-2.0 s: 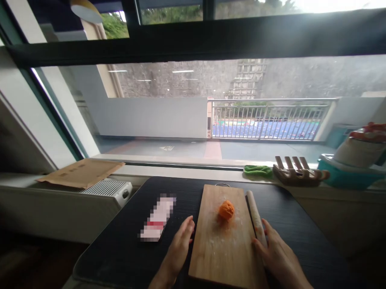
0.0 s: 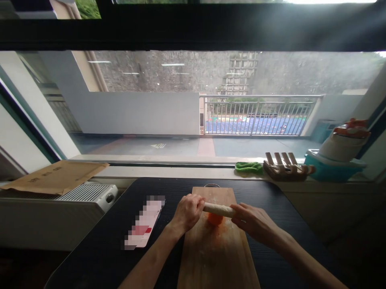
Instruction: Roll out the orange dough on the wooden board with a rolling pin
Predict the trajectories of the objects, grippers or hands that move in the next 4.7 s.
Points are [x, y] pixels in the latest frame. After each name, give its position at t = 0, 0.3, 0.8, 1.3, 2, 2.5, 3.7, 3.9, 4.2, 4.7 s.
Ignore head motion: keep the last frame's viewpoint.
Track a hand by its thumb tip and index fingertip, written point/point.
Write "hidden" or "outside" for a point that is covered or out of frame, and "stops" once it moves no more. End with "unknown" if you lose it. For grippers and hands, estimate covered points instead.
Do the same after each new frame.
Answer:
wooden rolling pin: [218, 210] [212, 211] [213, 218] [212, 221] [213, 207] [212, 212] [213, 214] [214, 213] [214, 215] [214, 205]
left hand: [204, 200]/[205, 205] [197, 201]/[197, 210] [201, 209]/[202, 210] [199, 210]/[201, 202] [203, 195]/[203, 191] [203, 201]/[202, 194] [203, 202]/[201, 196] [202, 201]/[202, 196] [204, 198]/[203, 194] [204, 193]/[203, 191]
right hand: [236, 218]/[232, 214] [226, 213]/[228, 216] [225, 216]/[229, 223] [224, 219]/[223, 211] [222, 203]/[223, 197] [222, 211]/[223, 203] [225, 208]/[224, 202] [229, 211]/[226, 206] [227, 208]/[225, 205] [225, 200]/[225, 198]

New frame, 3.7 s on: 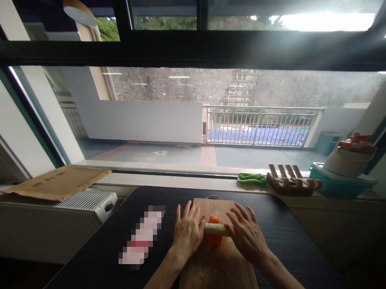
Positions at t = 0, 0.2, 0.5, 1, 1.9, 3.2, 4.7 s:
wooden rolling pin: [215, 230] [215, 228] [216, 232] [216, 220] [215, 212] [219, 220] [215, 226]
left hand: [204, 216]/[203, 209] [204, 214]/[203, 209] [206, 211]/[204, 207] [206, 205]/[204, 203] [208, 198]/[205, 194] [201, 212]/[198, 219] [201, 224]/[200, 209]
right hand: [228, 224]/[226, 216] [232, 227]/[229, 222] [230, 224]/[228, 220] [228, 215]/[228, 212] [225, 205]/[226, 208] [240, 213]/[234, 210] [230, 236]/[229, 218]

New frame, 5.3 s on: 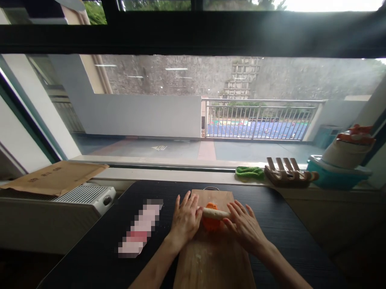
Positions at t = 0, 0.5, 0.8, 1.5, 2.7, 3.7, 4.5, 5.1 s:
wooden rolling pin: [213, 214] [212, 215] [212, 213] [211, 219] [212, 209] [213, 205] [213, 209] [213, 208]
left hand: [200, 211]/[199, 199] [200, 211]/[198, 199] [200, 209]/[199, 197] [201, 211]/[199, 199] [204, 199]/[202, 195] [205, 193]/[203, 191] [205, 200]/[200, 192] [205, 204]/[199, 194]
right hand: [225, 224]/[227, 210] [225, 220]/[228, 207] [225, 215]/[228, 204] [225, 219]/[225, 208] [222, 203]/[222, 207] [223, 198]/[222, 202] [223, 209]/[224, 204] [221, 210]/[222, 201]

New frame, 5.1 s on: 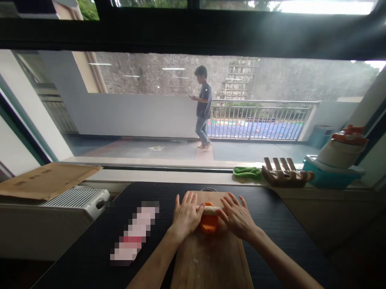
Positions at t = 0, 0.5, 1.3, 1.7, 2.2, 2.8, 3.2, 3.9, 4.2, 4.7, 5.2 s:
wooden rolling pin: [210, 210] [210, 214] [209, 219] [209, 217] [209, 222] [210, 213] [210, 213] [209, 217] [210, 217] [208, 220] [210, 213]
left hand: [202, 206]/[197, 196] [202, 211]/[196, 200] [200, 224]/[196, 206] [200, 220]/[196, 203] [201, 222]/[197, 204] [201, 210]/[197, 197] [201, 209]/[197, 196] [201, 210]/[197, 197] [202, 208]/[197, 197] [201, 214]/[196, 200] [201, 211]/[197, 198]
right hand: [219, 213]/[220, 203] [218, 218]/[220, 206] [219, 230]/[220, 212] [219, 226]/[220, 209] [219, 234]/[218, 212] [220, 221]/[220, 206] [219, 220]/[219, 205] [219, 225]/[216, 208] [218, 222]/[217, 207] [224, 223]/[217, 213] [220, 221]/[217, 209]

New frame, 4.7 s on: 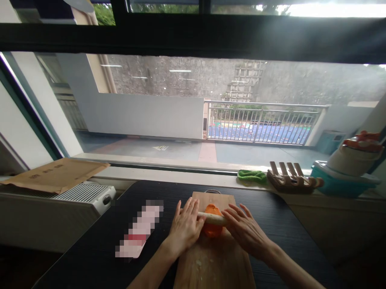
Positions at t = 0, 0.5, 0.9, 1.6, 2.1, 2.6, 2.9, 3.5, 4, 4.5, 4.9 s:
wooden rolling pin: [212, 218] [214, 212] [214, 211] [211, 218] [214, 210] [214, 205] [214, 213] [211, 218] [211, 220] [210, 222] [211, 218]
left hand: [204, 212]/[200, 198] [205, 209]/[201, 197] [205, 207]/[201, 195] [206, 213]/[202, 199] [207, 202]/[202, 192] [208, 195]/[204, 187] [205, 205]/[202, 196] [203, 220]/[200, 203] [204, 222]/[200, 204] [205, 221]/[200, 203] [206, 215]/[202, 199]
right hand: [228, 222]/[221, 212] [224, 221]/[221, 208] [222, 221]/[221, 207] [222, 230]/[220, 210] [222, 219]/[222, 204] [222, 203]/[223, 195] [222, 222]/[221, 207] [223, 237]/[221, 214] [224, 241]/[221, 215] [223, 242]/[220, 215] [223, 234]/[221, 211]

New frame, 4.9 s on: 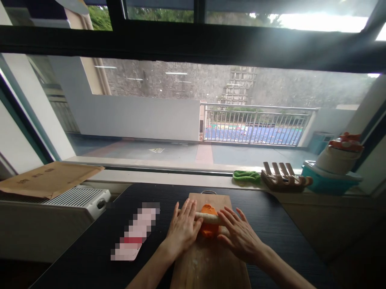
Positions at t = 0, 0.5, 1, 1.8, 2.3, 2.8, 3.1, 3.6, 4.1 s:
wooden rolling pin: [207, 218] [208, 218] [210, 212] [205, 224] [206, 220] [208, 215] [206, 218] [207, 217] [208, 210]
left hand: [202, 216]/[198, 200] [202, 213]/[198, 199] [203, 209]/[199, 197] [199, 242]/[199, 217] [200, 233]/[199, 210] [202, 222]/[199, 204] [203, 222]/[200, 203] [204, 218]/[200, 200] [204, 211]/[200, 196]
right hand: [218, 233]/[216, 211] [218, 229]/[216, 210] [218, 222]/[217, 207] [221, 251]/[218, 220] [219, 238]/[217, 214] [217, 228]/[216, 210] [217, 233]/[216, 212] [218, 232]/[216, 211] [218, 224]/[216, 208]

